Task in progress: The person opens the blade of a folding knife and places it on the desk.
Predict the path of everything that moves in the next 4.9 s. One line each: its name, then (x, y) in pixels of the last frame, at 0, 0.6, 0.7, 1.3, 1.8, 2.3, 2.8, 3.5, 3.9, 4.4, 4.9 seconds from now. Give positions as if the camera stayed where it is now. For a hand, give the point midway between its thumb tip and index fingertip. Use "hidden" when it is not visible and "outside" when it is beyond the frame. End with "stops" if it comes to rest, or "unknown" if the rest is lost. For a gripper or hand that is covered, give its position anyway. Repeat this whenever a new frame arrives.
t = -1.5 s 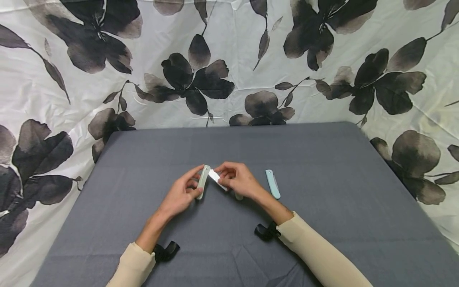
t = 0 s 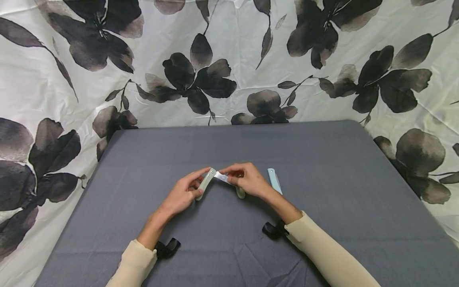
pale green folding knife: (208, 179) (212, 186) (213, 187) (213, 185) (213, 184) (215, 184) (216, 189) (217, 195) (217, 195) (218, 186) (214, 189)
left hand: (212, 180) (214, 184) (214, 184) (215, 184) (214, 185) (213, 186) (213, 188) (213, 192) (213, 192) (213, 190) (213, 194)
right hand: (229, 176) (232, 178) (232, 179) (234, 179) (235, 180) (235, 182) (236, 183) (236, 186) (235, 185) (232, 168) (226, 162)

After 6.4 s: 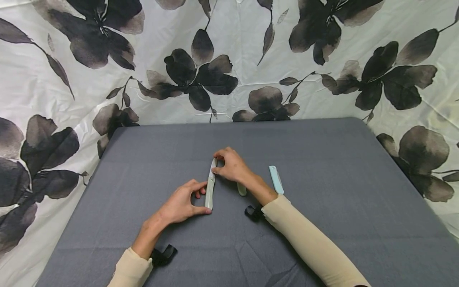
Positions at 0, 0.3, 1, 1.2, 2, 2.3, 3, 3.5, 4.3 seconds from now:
pale green folding knife: (211, 184) (209, 184) (208, 183) (215, 176) stops
pale green folding knife: (242, 189) (242, 189) (242, 189) (242, 189) (240, 179) (239, 182) (240, 187) (240, 181) (236, 174)
left hand: (216, 198) (215, 197) (214, 188) (217, 186) (232, 188) (237, 190) (242, 191) (242, 186) (240, 180)
right hand: (218, 164) (217, 166) (222, 163) (226, 163) (241, 169) (242, 171) (245, 174) (244, 168) (242, 164)

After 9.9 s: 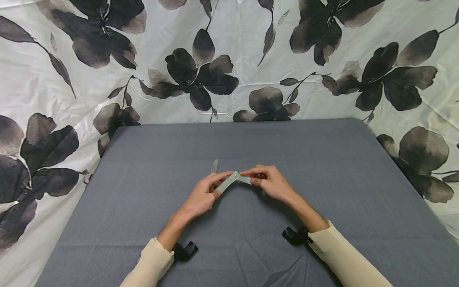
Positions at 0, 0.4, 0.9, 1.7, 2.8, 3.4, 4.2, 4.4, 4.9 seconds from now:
pale green folding knife: (230, 179) (231, 180) (232, 182) (236, 181) (239, 191) (239, 187) (246, 177) stops
left hand: (232, 182) (232, 184) (232, 185) (234, 184) (236, 191) (236, 188) (247, 189) (249, 190) (251, 191)
right hand: (251, 177) (252, 178) (254, 180) (256, 179) (257, 186) (257, 179) (259, 154) (259, 154) (255, 157)

